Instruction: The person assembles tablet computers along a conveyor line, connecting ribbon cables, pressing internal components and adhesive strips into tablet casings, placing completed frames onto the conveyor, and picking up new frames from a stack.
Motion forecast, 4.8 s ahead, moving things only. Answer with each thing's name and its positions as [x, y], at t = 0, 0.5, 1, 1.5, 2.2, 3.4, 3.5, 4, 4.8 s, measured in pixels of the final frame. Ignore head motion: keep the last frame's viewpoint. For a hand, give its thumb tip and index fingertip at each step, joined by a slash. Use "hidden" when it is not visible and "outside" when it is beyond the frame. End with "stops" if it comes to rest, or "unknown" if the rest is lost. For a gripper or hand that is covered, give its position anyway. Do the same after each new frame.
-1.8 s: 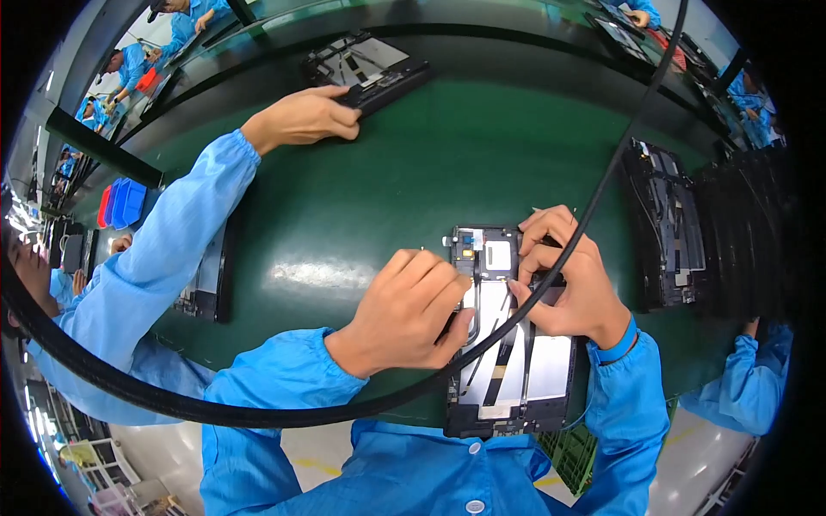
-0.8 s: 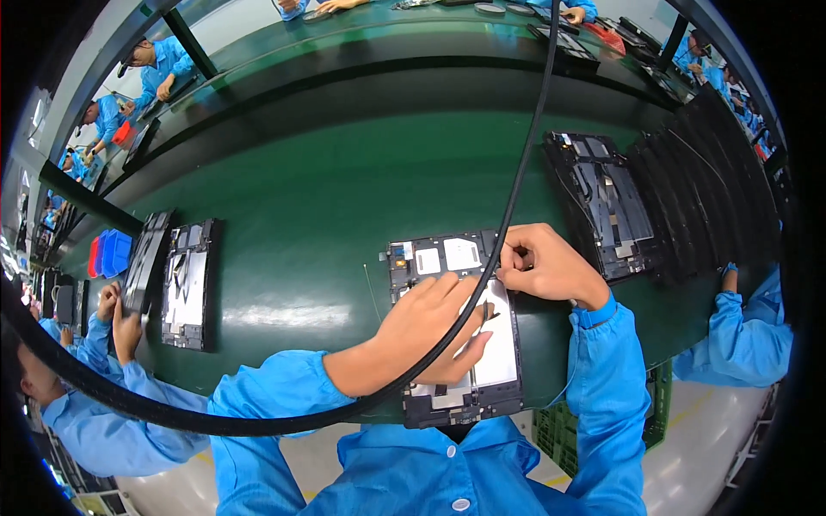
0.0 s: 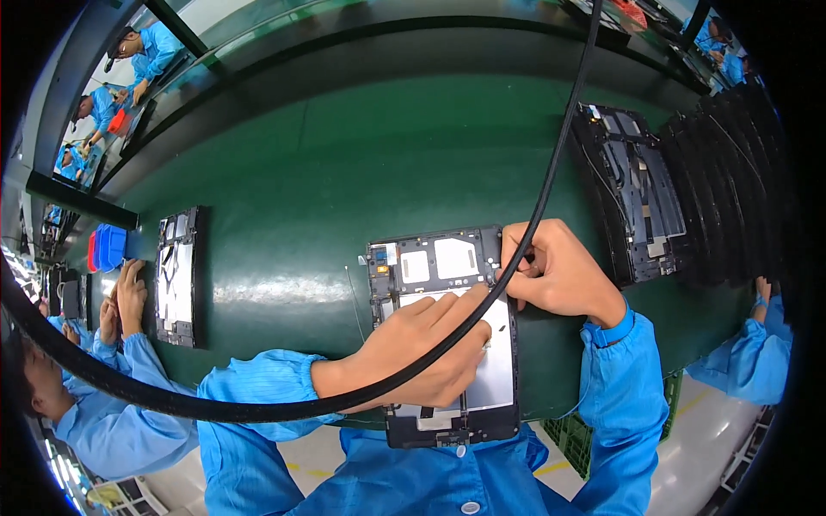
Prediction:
left hand: [468, 353]/[468, 330] [468, 345]/[464, 328] [465, 343]/[463, 328] [473, 340]/[462, 322] [481, 340]/[467, 325] [373, 319]/[373, 236] [371, 323]/[371, 232] [402, 353]/[368, 325] [383, 403]/[383, 392]
right hand: [502, 282]/[519, 280] [480, 272]/[485, 262] [473, 267]/[478, 253] [480, 270]/[471, 230] [501, 285]/[480, 225] [504, 249]/[490, 206] [520, 214]/[518, 182] [413, 380]/[423, 360] [421, 360]/[417, 351]

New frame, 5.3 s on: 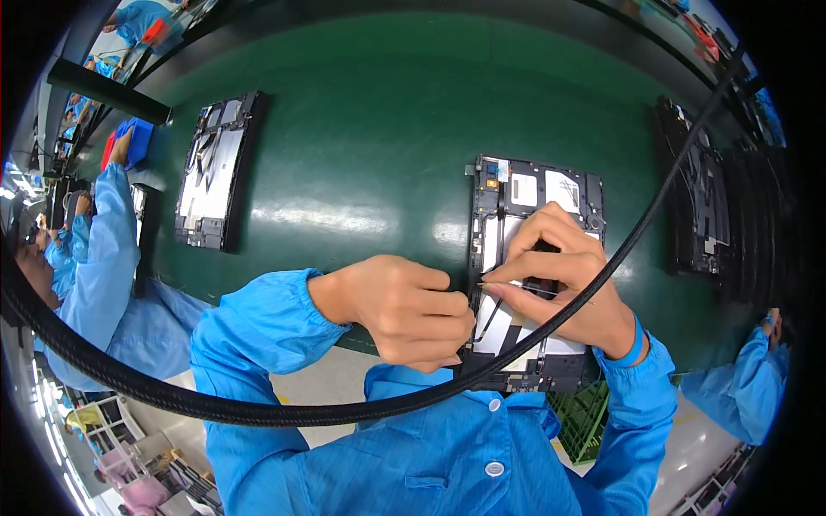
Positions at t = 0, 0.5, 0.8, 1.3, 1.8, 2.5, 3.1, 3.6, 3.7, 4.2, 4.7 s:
left hand: [460, 346]/[458, 320] [460, 311]/[460, 288] [460, 306]/[461, 280] [451, 303]/[467, 284] [457, 282]/[469, 265] [459, 275]/[470, 257] [459, 290]/[464, 261] [465, 284]/[465, 257] [466, 269]/[464, 244] [468, 252]/[470, 228] [460, 249]/[477, 218]
right hand: [498, 293]/[498, 277] [498, 260]/[499, 249] [495, 260]/[501, 248] [495, 253]/[497, 240] [492, 246]/[489, 232] [483, 221]/[488, 208] [486, 212]/[491, 204] [484, 213]/[487, 203] [484, 212]/[487, 202] [487, 207]/[488, 199] [493, 210]/[488, 190]

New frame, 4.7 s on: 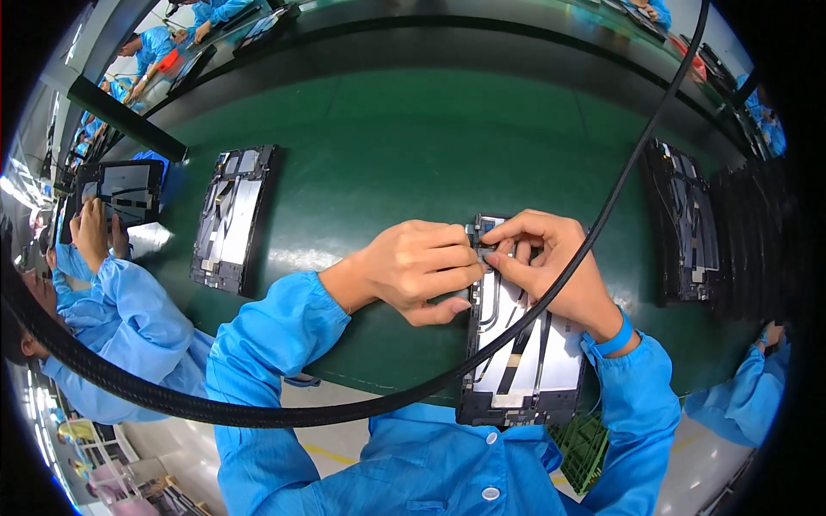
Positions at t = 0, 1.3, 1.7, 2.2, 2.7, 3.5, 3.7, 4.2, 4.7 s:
open tablet frame with ribbon cables: [527, 322] [551, 150] [478, 68] [445, 68] stops
open tablet frame with ribbon cables: [681, 222] [680, 220] [679, 216] [690, 187] [686, 171] [519, 333] stops
left hand: [463, 299]/[478, 270] [495, 226]/[528, 222] [456, 143]/[484, 119] [468, 178]/[500, 150] [480, 177]/[509, 150] [460, 267]/[497, 205] [464, 286]/[509, 206] [459, 299]/[511, 214] [458, 300]/[517, 214]
right hand: [493, 262]/[487, 244] [664, 295]/[688, 255] [676, 281]/[698, 246] [674, 235]/[687, 199] [691, 222]/[700, 185] [522, 300]/[511, 276] [514, 267]/[513, 245] [507, 261]/[519, 251] [521, 295]/[526, 283]

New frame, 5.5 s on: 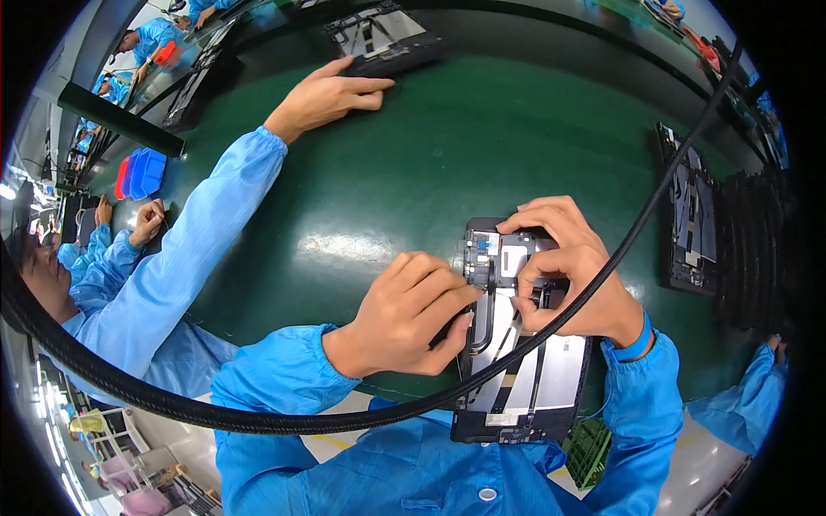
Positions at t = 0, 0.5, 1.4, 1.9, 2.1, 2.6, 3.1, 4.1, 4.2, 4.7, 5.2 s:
left hand: [457, 316]/[477, 293] [455, 315]/[474, 288] [523, 363]/[562, 335] [528, 344]/[555, 314] [531, 345]/[556, 314] [531, 344]/[555, 319] [532, 348]/[538, 327] [543, 345]/[542, 314] [542, 344]/[542, 313] [544, 348]/[532, 324] [526, 341]/[508, 308]
right hand: [530, 310]/[533, 293] [536, 291]/[542, 277] [581, 290]/[562, 216] [577, 290]/[557, 220] [584, 292]/[558, 216] [583, 301]/[556, 225] [575, 270]/[568, 213] [542, 252]/[547, 239] [541, 251]/[543, 240] [568, 294]/[552, 198] [585, 295]/[545, 212]

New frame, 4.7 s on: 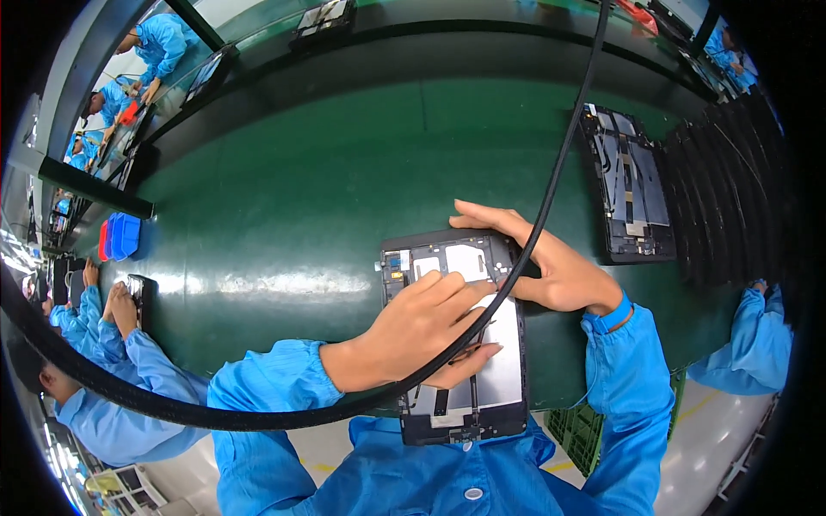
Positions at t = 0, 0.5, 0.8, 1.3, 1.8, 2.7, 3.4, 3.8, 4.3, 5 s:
left hand: [485, 348]/[466, 328] [454, 345]/[433, 317] [394, 325]/[393, 315] [384, 318]/[398, 310] [394, 329]/[404, 306] [399, 340]/[393, 259] [409, 357]/[415, 321] [389, 351]/[363, 327] [395, 405]/[392, 394] [390, 378]/[390, 364]
right hand: [499, 293]/[463, 205] [519, 290]/[459, 220] [524, 287]/[461, 217] [526, 294]/[464, 233] [529, 296]/[468, 238] [514, 275]/[477, 216] [460, 354]/[452, 326] [442, 378]/[436, 370] [438, 357]/[434, 349] [428, 345]/[423, 337]

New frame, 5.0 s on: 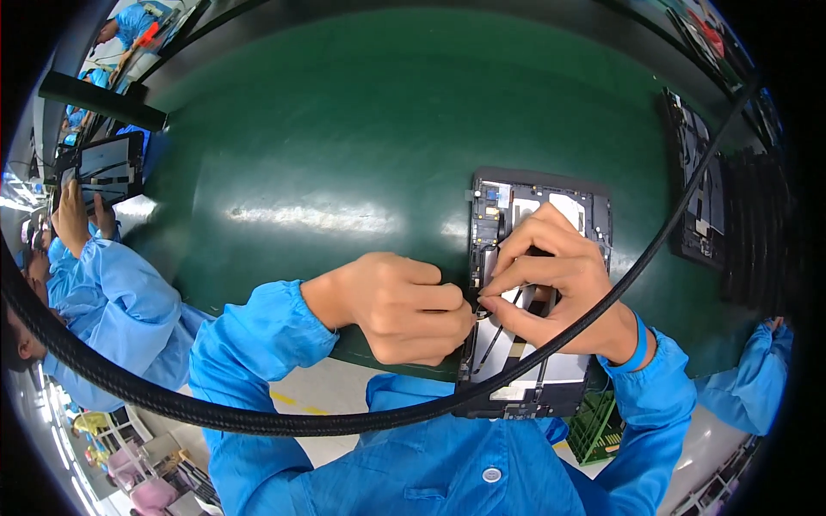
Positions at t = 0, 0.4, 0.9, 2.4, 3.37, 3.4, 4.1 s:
left hand: [445, 336]/[451, 320] [447, 336]/[456, 318] [442, 337]/[453, 318] [464, 309]/[458, 263] [464, 274]/[472, 247] [465, 273]/[473, 246] [489, 393]/[537, 387]
right hand: [499, 303]/[499, 294] [500, 302]/[502, 296] [501, 304]/[507, 296] [490, 248]/[493, 238] [497, 243]/[502, 230] [497, 242]/[501, 228] [653, 219]/[689, 178]

